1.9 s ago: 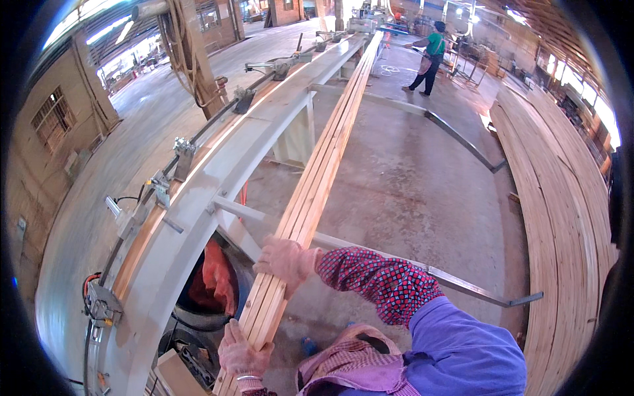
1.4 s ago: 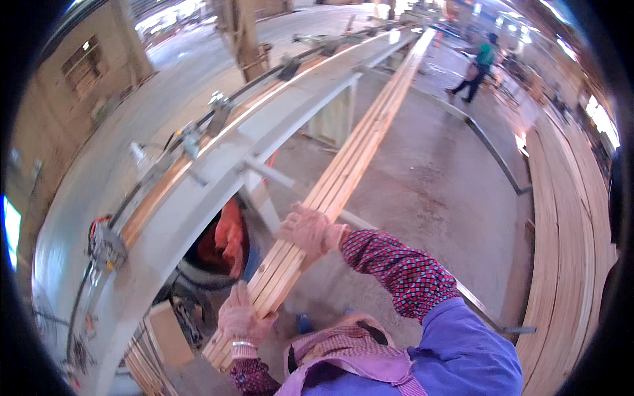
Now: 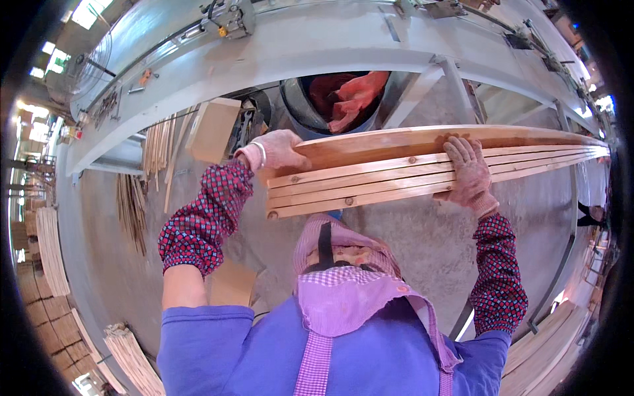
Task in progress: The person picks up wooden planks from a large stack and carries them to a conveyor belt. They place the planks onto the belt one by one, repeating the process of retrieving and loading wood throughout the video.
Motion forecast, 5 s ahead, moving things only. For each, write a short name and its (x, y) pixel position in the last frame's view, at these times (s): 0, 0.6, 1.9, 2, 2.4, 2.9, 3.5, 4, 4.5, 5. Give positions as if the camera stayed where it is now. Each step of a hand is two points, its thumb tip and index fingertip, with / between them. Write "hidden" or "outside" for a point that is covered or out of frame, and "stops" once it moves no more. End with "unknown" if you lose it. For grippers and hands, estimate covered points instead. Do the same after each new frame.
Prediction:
bundle of long wooden planks: (416, 166) (425, 172) (497, 168) (497, 167) (486, 169) (481, 169) (475, 274) (448, 388) outside outside
left hand: (305, 166)/(301, 159) (322, 151)/(322, 171) (371, 174)/(376, 206) (372, 176)/(378, 208) (366, 160)/(378, 199) (374, 153)/(386, 194) (382, 244)/(388, 273) (390, 383)/(393, 376) outside outside
right hand: (442, 193)/(447, 144) (437, 194)/(448, 144) (343, 199)/(380, 172) (336, 199)/(374, 178) (323, 192)/(364, 196) (293, 188)/(327, 196) (298, 283)/(311, 261) (293, 382)/(316, 382) outside outside

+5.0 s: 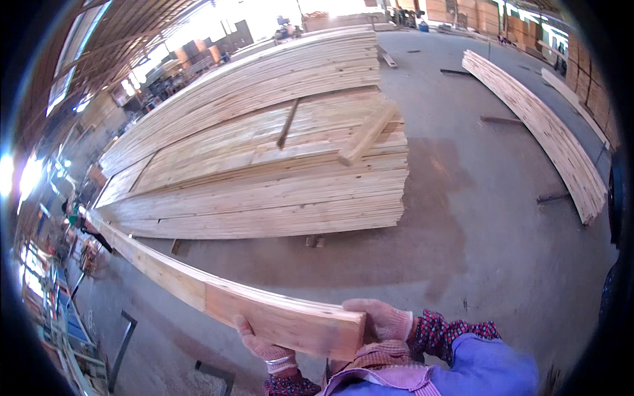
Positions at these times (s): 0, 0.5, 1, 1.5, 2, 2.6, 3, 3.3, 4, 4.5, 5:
bundle of long wooden planks: (213, 295) (239, 203) (262, 150) (289, 86) (308, 82) (299, 79) (304, 78) (295, 78) stops
short wooden block: (368, 133) (368, 133) (368, 133) (368, 133) (368, 133) (368, 133) (368, 133) (368, 133) (373, 144) (374, 150) (370, 154)
left hand: (234, 320)/(246, 302) (274, 164)/(278, 163) (318, 90)/(317, 94) (336, 49)/(341, 53) (354, 65)/(343, 57) (345, 54)/(343, 62) (344, 57)/(340, 65) (343, 96)/(335, 100) (372, 271)/(378, 274) (390, 304)/(383, 301) (387, 301)/(383, 301)
right hand: (346, 306)/(333, 319) (363, 153)/(351, 168) (381, 100)/(373, 107) (378, 46)/(373, 53) (375, 60)/(377, 48) (372, 59)/(372, 47) (372, 60)/(372, 49) (372, 61)/(372, 49) (392, 145)/(369, 137) (394, 153)/(374, 137) (381, 151)/(364, 136)

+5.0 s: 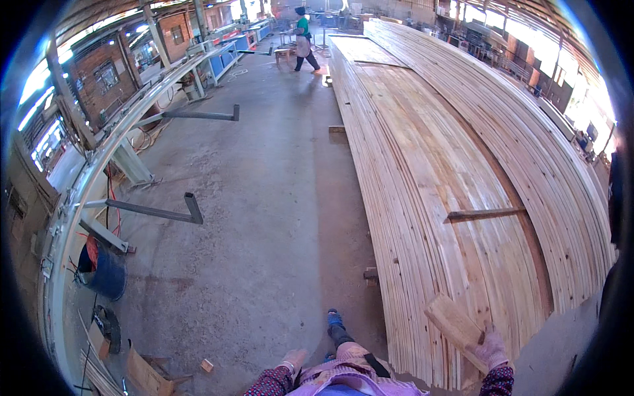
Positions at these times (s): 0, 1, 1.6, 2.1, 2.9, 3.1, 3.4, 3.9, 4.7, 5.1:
left hand: (302, 356)/(303, 352) (247, 302)/(245, 304) (199, 214)/(195, 213) (197, 205)/(196, 215) (195, 209)/(194, 221) (194, 213)/(193, 223) (195, 216)/(193, 222) (193, 214)/(193, 223) (194, 216)/(194, 220) (192, 211)/(193, 219)
right hand: (466, 345)/(488, 318) (328, 268)/(330, 264) (299, 256)/(300, 248) (297, 233)/(294, 229) (274, 222)/(282, 229) (275, 220)/(282, 226) stops

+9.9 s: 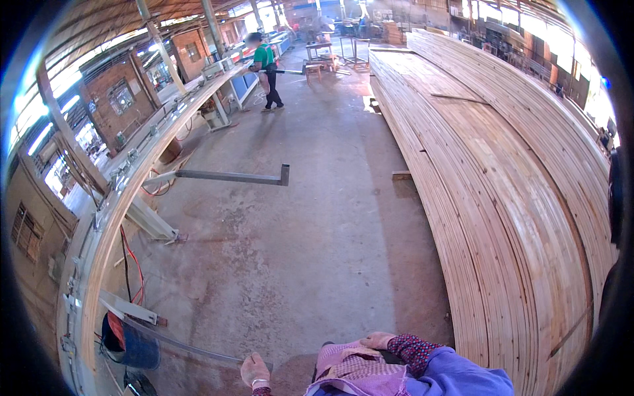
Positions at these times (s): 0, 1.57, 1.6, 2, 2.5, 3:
left hand: (253, 353)/(255, 361) (256, 354)/(258, 360) (257, 353)/(258, 360) (267, 354)/(268, 359) (265, 368)/(268, 365) outside
right hand: (360, 343)/(365, 343) (362, 345)/(368, 344) (362, 345)/(369, 344) (356, 353)/(363, 351) (280, 344)/(280, 345) (280, 356)/(287, 350)

